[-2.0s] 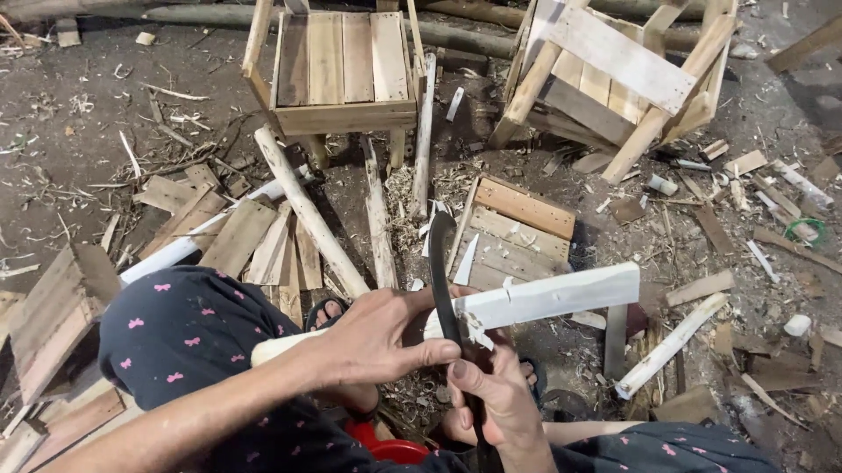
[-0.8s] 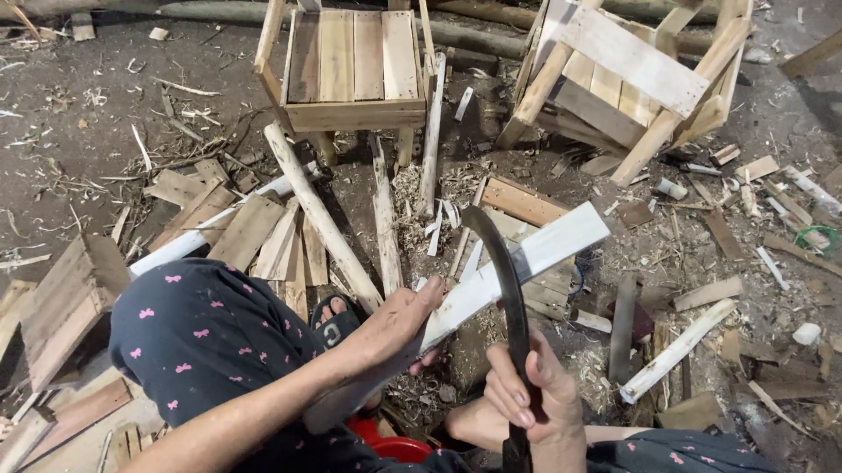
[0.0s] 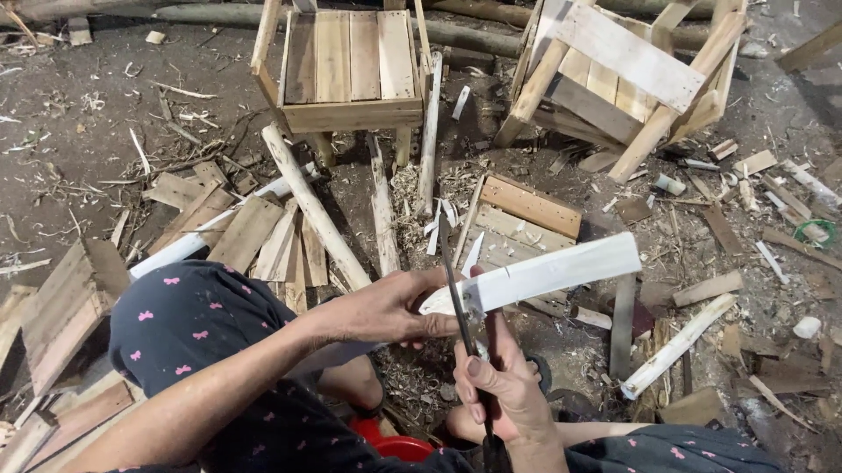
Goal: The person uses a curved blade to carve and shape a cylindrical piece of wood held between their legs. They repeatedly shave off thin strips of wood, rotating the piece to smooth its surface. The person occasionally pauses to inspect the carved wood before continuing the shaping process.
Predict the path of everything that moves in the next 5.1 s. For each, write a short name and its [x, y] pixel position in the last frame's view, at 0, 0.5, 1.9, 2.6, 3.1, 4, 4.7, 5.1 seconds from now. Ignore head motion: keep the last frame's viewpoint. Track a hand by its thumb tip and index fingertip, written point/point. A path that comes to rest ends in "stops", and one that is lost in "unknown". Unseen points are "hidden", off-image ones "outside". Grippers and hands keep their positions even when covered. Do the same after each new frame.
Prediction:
curved black billhook blade: [471, 348] [466, 345] [565, 336] [458, 353] [530, 346] [532, 355] [531, 364] [519, 336]
pale carved stick with flattened end: [454, 301] [450, 300] [455, 313] [431, 349] [412, 348] [397, 324] [437, 206] [458, 215]
left hand: [454, 331]/[465, 303] [458, 329]/[421, 325] [484, 339]/[495, 271] [449, 373]/[459, 349] [428, 383]/[454, 332] [452, 296]/[448, 281] [433, 229]/[412, 184] [421, 194]/[396, 179]
right hand: [469, 360]/[469, 283] [467, 355]/[462, 339] [562, 316]/[548, 312] [459, 362]/[450, 371] [529, 337]/[519, 317] [516, 320]/[515, 314] [520, 353]/[521, 342] [510, 324]/[505, 317]

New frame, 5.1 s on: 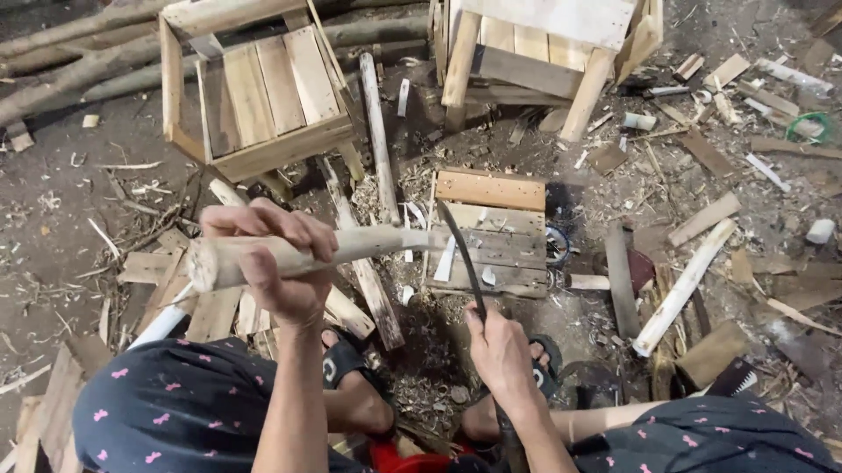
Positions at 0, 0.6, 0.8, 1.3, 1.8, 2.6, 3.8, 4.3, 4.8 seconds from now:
curved black billhook blade: [485, 328] [447, 309] [452, 317] [453, 316] [453, 306] [442, 330] [462, 323] [463, 326] [469, 326]
pale carved stick with flattened end: [329, 247] [328, 244] [329, 240] [332, 254] [329, 249] [120, 404] [325, 268] [355, 231] [383, 257]
left hand: [261, 245]/[250, 228] [299, 243]/[312, 257] [301, 247]/[313, 259] [309, 258]/[319, 270] [326, 245]/[327, 257] [167, 385]/[174, 377] [185, 266]/[204, 267] [210, 257]/[249, 253] [220, 250]/[256, 254]
right hand: [473, 318]/[468, 312] [440, 303]/[441, 293] [441, 301]/[436, 295] [445, 302]/[449, 294] [445, 304]/[451, 295] [425, 319]/[427, 313] [445, 313]/[442, 299] [444, 312]/[443, 296] [447, 309]/[447, 291]

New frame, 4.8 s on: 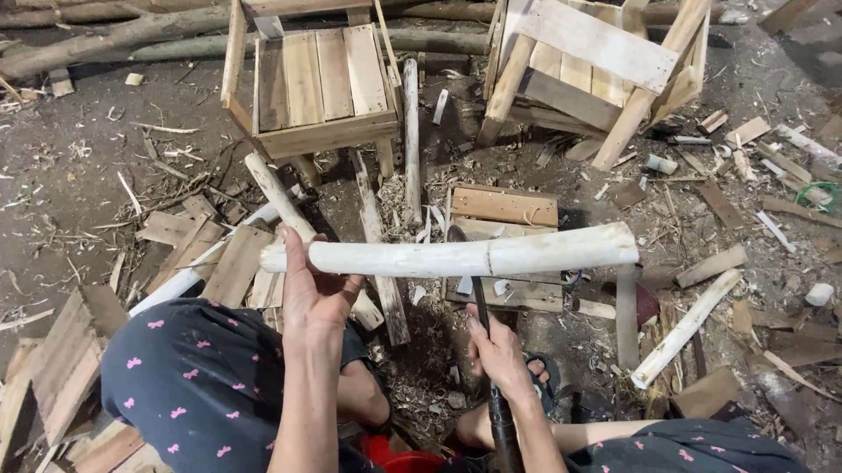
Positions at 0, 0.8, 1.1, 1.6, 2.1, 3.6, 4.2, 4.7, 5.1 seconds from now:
curved black billhook blade: [488, 342] [557, 328] [560, 330] [566, 340] [566, 338] [516, 345] [514, 343] [509, 346] [506, 347]
pale carved stick with flattened end: [447, 258] [453, 244] [461, 242] [411, 237] [416, 239] [425, 275] stops
left hand: [282, 231]/[310, 240] [345, 240]/[355, 249] [352, 240]/[367, 249] [349, 238]/[342, 242] [335, 235]/[318, 237] [376, 315]/[358, 327] [370, 311]/[369, 322] [315, 313]/[352, 308] [327, 324]/[354, 321]
right hand: [470, 321]/[469, 306] [544, 322]/[539, 289] [546, 325]/[539, 293] [550, 330]/[552, 299] [551, 331]/[549, 301] [499, 339]/[502, 311] [494, 338]/[501, 311] [489, 339]/[496, 314] [485, 340]/[491, 310]

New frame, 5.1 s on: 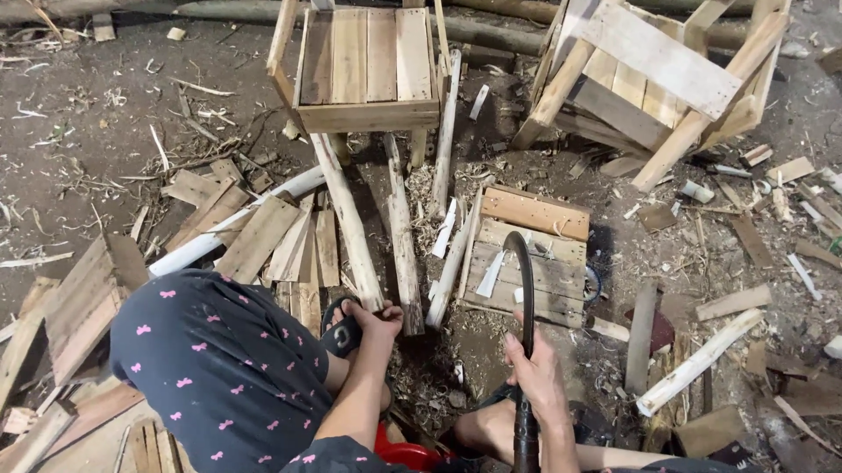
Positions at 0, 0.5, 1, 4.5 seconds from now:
curved black billhook blade: [526, 349] [529, 348] [531, 350] [585, 365]
pale carved stick with flattened end: [451, 267] [451, 267] [451, 267] [488, 258]
notched peeled wooden stick: [403, 236] [402, 234] [408, 222] [492, 218]
left hand: [343, 302]/[369, 302] [423, 318]/[405, 325] [424, 318]/[404, 311] [513, 312]/[499, 270]
right hand: [506, 340]/[515, 311] [507, 339]/[519, 309] [510, 341]/[520, 312] [538, 414]/[531, 337]

